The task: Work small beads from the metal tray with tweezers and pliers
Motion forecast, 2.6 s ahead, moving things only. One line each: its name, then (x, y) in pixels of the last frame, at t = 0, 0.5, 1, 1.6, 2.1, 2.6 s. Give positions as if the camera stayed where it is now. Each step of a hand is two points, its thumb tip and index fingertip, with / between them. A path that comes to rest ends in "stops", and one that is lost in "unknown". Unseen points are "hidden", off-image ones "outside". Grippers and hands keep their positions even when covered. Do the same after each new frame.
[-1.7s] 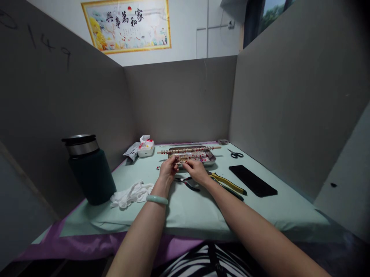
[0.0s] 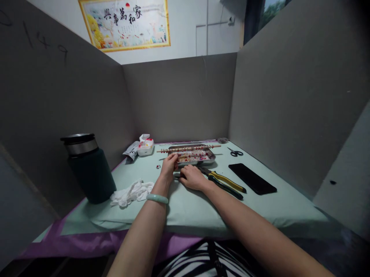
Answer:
small beaded piece: (177, 157) (179, 158) (183, 161) (185, 160) (187, 160) (189, 161)
left hand: (180, 155)/(180, 156) (180, 155)/(179, 157) (183, 155)/(181, 160) (185, 156)/(186, 160) (187, 158)/(189, 161) (188, 161)/(191, 163)
right hand: (180, 179)/(182, 178) (182, 177)/(184, 176) (186, 163)/(185, 166) (188, 157)/(188, 161) (190, 155)/(191, 160) (194, 153)/(195, 158)

